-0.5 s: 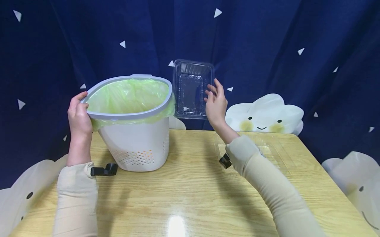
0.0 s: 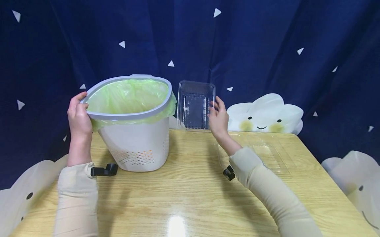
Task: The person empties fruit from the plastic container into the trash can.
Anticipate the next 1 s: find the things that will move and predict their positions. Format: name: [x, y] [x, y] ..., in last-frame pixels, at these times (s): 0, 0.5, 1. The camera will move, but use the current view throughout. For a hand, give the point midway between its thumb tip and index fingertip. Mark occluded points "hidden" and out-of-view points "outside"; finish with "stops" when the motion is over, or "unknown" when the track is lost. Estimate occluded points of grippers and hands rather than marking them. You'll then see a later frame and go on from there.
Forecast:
clear plastic container: [196, 107] [195, 124] [195, 138]
right hand: [216, 103] [214, 117] [213, 130]

